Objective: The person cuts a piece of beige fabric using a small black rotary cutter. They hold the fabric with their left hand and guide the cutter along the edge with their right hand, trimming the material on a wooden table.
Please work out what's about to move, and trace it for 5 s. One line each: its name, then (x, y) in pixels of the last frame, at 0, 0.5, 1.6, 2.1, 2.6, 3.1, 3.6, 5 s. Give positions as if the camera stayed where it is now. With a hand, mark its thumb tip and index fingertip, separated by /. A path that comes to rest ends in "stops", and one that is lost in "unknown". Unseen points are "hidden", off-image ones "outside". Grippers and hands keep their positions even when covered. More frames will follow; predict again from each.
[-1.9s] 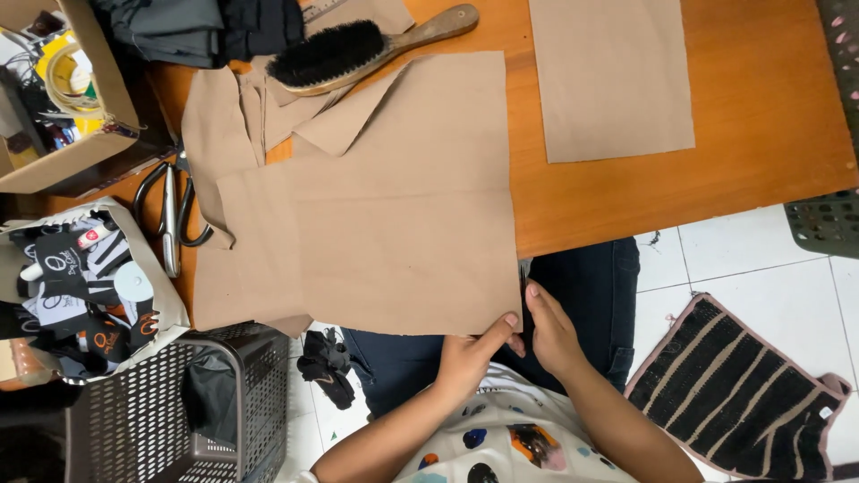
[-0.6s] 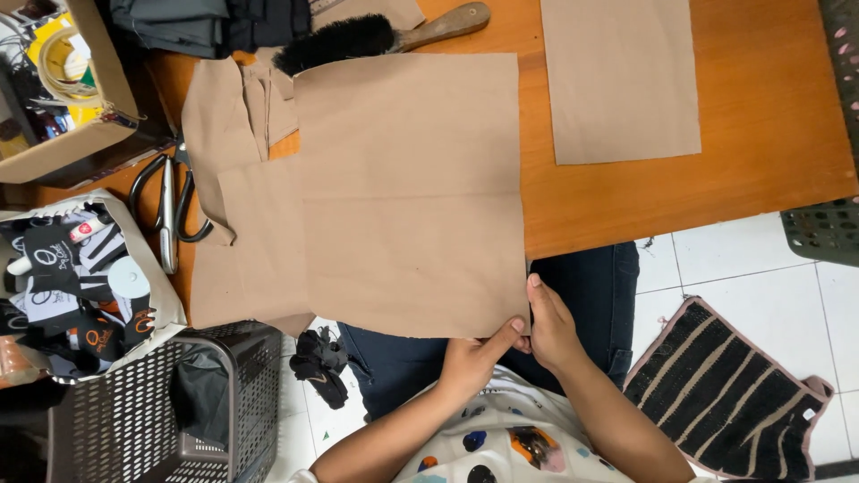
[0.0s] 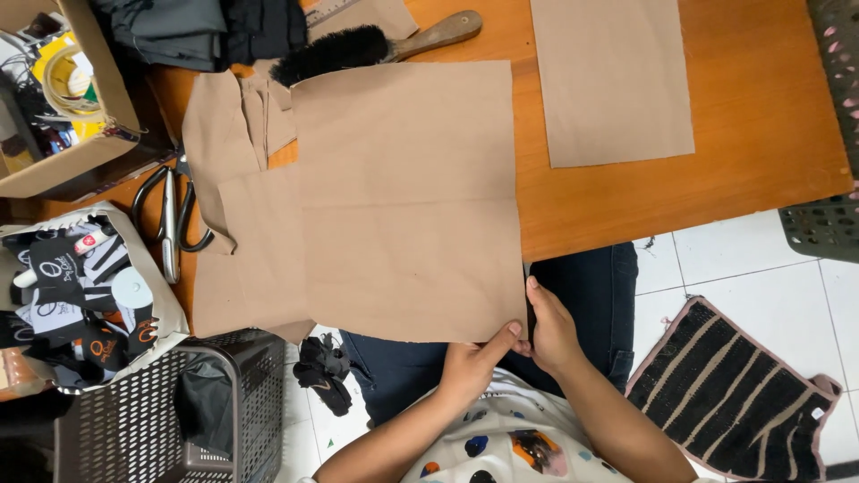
small black thread snips: (528, 274) (528, 269) (527, 269) (527, 270) (526, 270) (527, 269) (528, 272) (558, 268)
left hand: (515, 324)/(522, 341) (514, 325)/(517, 348) (514, 325)/(518, 346) (513, 327)/(517, 345) (513, 327)/(517, 345) (513, 328)/(517, 346) (513, 328)/(516, 347) (504, 337)/(502, 350)
right hand: (531, 276)/(499, 297) (532, 270)/(503, 304) (529, 267)/(499, 303) (531, 271)/(501, 302) (529, 268)/(494, 302) (531, 269)/(501, 297) (530, 272)/(498, 306) (530, 269)/(526, 276)

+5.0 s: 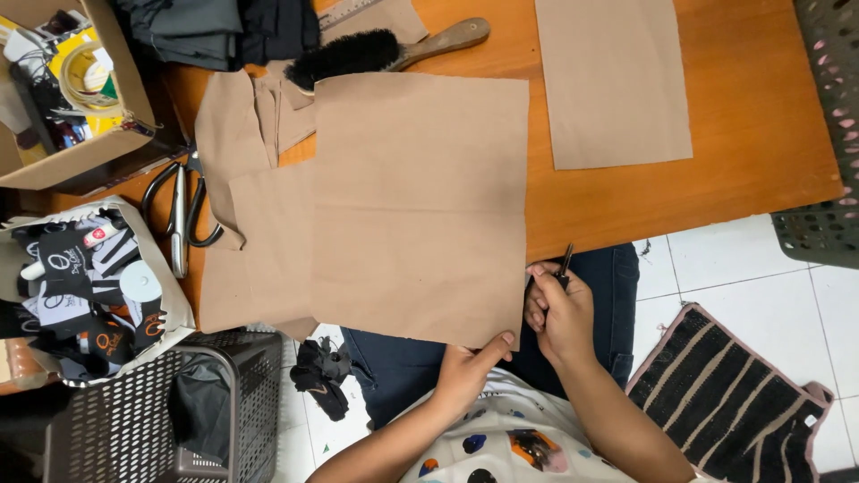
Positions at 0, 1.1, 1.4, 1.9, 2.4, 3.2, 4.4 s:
small black thread snips: (564, 268) (565, 278) (563, 277) (564, 287) (556, 294) (561, 264) (557, 291)
left hand: (510, 336)/(508, 349) (508, 336)/(506, 354) (508, 338)/(510, 352) (505, 340)/(506, 365) (504, 341)/(501, 370) (501, 335)/(510, 346) (518, 354)/(500, 380)
right hand: (536, 269)/(531, 276) (537, 274)/(535, 283) (540, 276)/(528, 283) (532, 280)/(532, 281) (545, 268)/(541, 269) (533, 258)/(537, 269) (527, 294)/(530, 298)

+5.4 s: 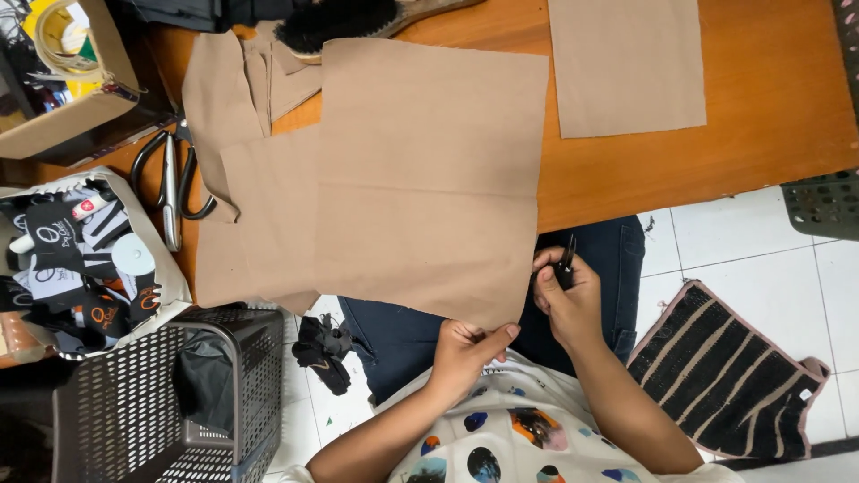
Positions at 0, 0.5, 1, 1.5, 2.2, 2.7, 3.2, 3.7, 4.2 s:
square beige fabric piece: (431, 184) (429, 184) (434, 183) (437, 188) (436, 187) (438, 195) (435, 194) (437, 195) (440, 202)
small black thread snips: (566, 263) (560, 264) (588, 271) (577, 272) (568, 273) (695, 239) (557, 289) (564, 299) (570, 297)
left hand: (514, 329)/(517, 339) (515, 332)/(518, 341) (513, 324)/(520, 332) (512, 326)/(490, 360) (500, 318)/(473, 351) (500, 335)/(494, 358) (510, 338)/(510, 361) (510, 354)/(510, 382) (518, 364)/(524, 383)
right hand: (543, 267)/(537, 269) (542, 267)/(536, 271) (566, 268)/(559, 277) (553, 255)/(552, 271) (540, 261)/(545, 276) (658, 222)/(661, 237) (533, 297)/(529, 294) (538, 304)/(538, 307) (550, 296)/(549, 306)

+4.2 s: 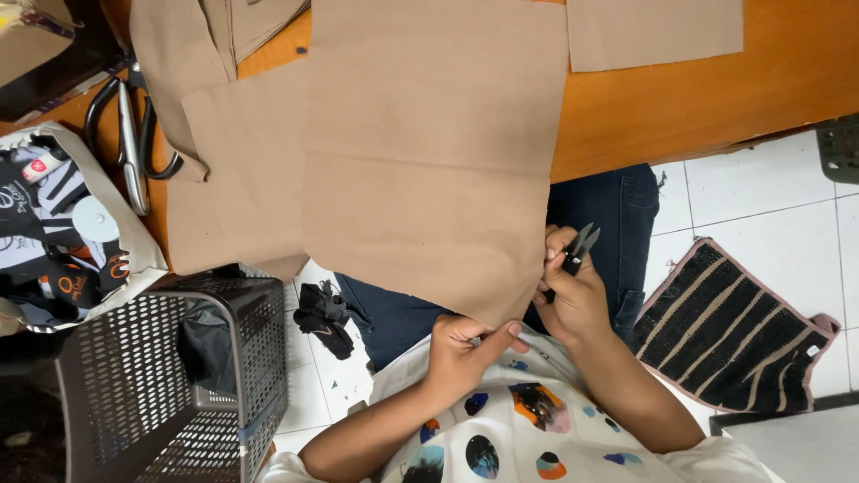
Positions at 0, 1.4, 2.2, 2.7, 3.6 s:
square beige fabric piece: (431, 148) (439, 165) (442, 167) (439, 168) (441, 183)
small black thread snips: (577, 252) (575, 279) (705, 242) (568, 314) (559, 335)
left hand: (518, 326)/(525, 346) (513, 320)/(520, 336) (486, 322)/(488, 349) (497, 329)/(502, 362) (497, 343)/(500, 373)
right hand: (554, 251)/(553, 263) (558, 276)/(552, 285) (669, 219)/(663, 230) (532, 287)/(531, 293) (548, 289)/(531, 303)

